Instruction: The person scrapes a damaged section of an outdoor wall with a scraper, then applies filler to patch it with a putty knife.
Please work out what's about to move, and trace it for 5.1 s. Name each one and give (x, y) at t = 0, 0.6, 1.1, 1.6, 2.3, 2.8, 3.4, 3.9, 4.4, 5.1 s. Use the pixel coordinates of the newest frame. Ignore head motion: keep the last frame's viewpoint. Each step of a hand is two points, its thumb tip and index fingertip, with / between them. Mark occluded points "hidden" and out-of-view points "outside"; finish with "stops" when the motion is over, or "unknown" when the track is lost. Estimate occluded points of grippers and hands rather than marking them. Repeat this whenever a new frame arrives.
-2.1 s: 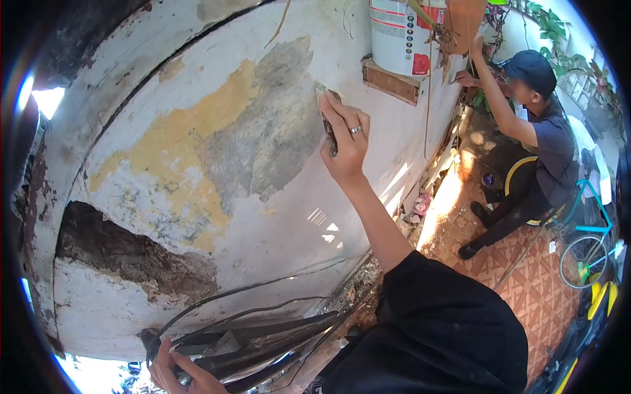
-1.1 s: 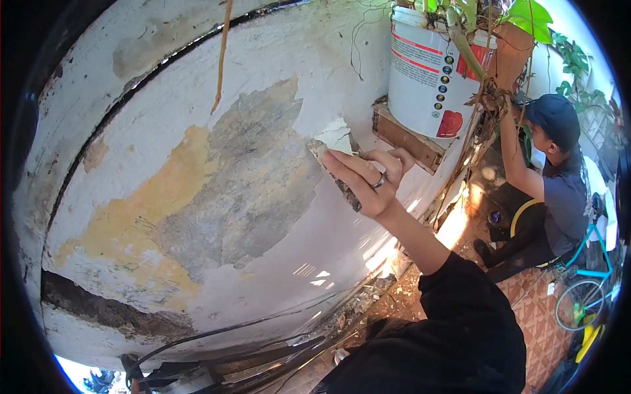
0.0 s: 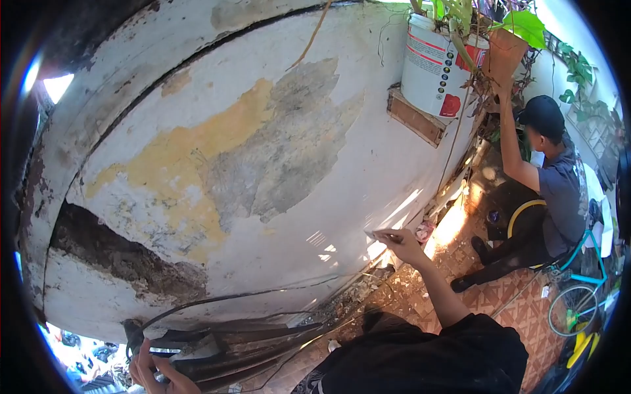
metal paint scraper: (383, 236) (342, 146) (332, 145) (330, 144) (355, 113) (344, 143) (346, 141) (339, 140) (330, 139) (355, 111)
right hand: (379, 239)/(375, 232) (344, 166)/(335, 128) (329, 165)/(331, 123) (332, 159)/(332, 118) (355, 130)/(366, 89) (349, 153)/(337, 125) (342, 140)/(337, 131) unknown

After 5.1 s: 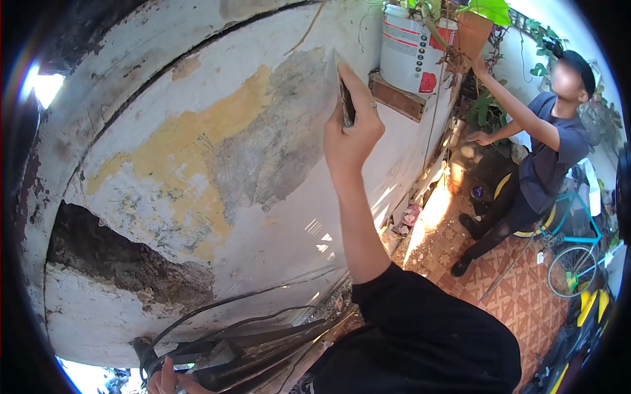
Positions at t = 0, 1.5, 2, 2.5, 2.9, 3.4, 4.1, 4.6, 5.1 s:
metal paint scraper: (344, 94) hidden (330, 117) (346, 83) (363, 126) (351, 111) (340, 111) (325, 102) (342, 101)

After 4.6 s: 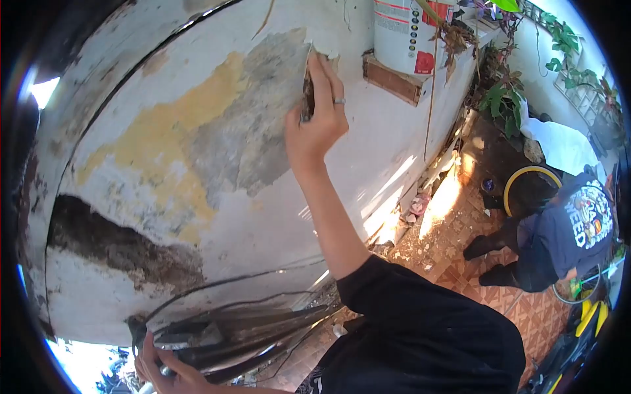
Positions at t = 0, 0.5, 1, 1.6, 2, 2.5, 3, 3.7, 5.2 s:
metal paint scraper: (308, 85) (329, 83) (373, 77) (398, 157) (367, 201) (317, 147) (297, 135) (302, 131) (311, 126)
left hand: (153, 350)/(143, 335) (157, 351)/(146, 334) (158, 350)/(149, 334) (158, 344)/(148, 328) (155, 358)/(138, 345) (152, 343)/(130, 328) (173, 334)/(151, 316) (172, 342)/(151, 319) (169, 346)/(155, 323)
right hand: (306, 104)/(311, 57) (328, 94)/(323, 59) (360, 77)/(354, 54) (396, 162)/(389, 148) (366, 206)/(353, 193) (310, 159)/(316, 123) (292, 148)/(315, 106) (291, 154)/(314, 109) (305, 144)/(318, 104)

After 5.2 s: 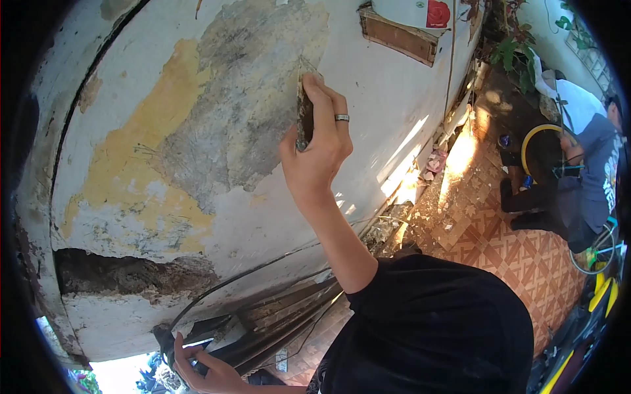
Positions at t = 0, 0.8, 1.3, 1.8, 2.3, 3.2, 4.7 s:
metal paint scraper: (304, 103) (312, 102) (316, 103) (328, 77) (333, 71) (330, 37) (301, 139)
right hand: (300, 124)/(308, 76) (312, 119)/(313, 75) (317, 116)/(314, 76) (331, 85)/(323, 51) (340, 74)/(328, 47) (327, 61)/(328, 14) (299, 159)/(300, 116)

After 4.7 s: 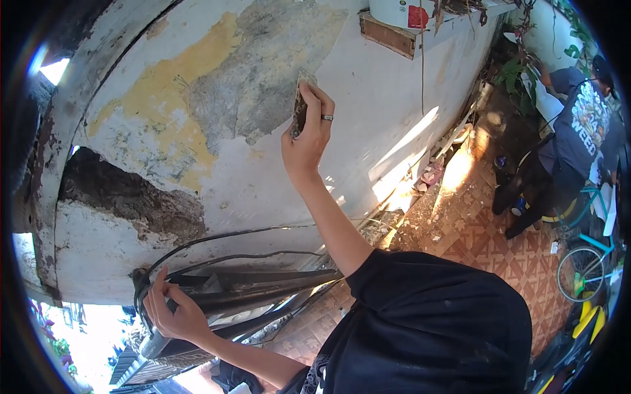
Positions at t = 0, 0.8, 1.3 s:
metal paint scraper: (300, 104) (306, 94) (314, 89)
right hand: (296, 123)/(301, 84) (301, 108)/(306, 77) (315, 95)/(316, 70)

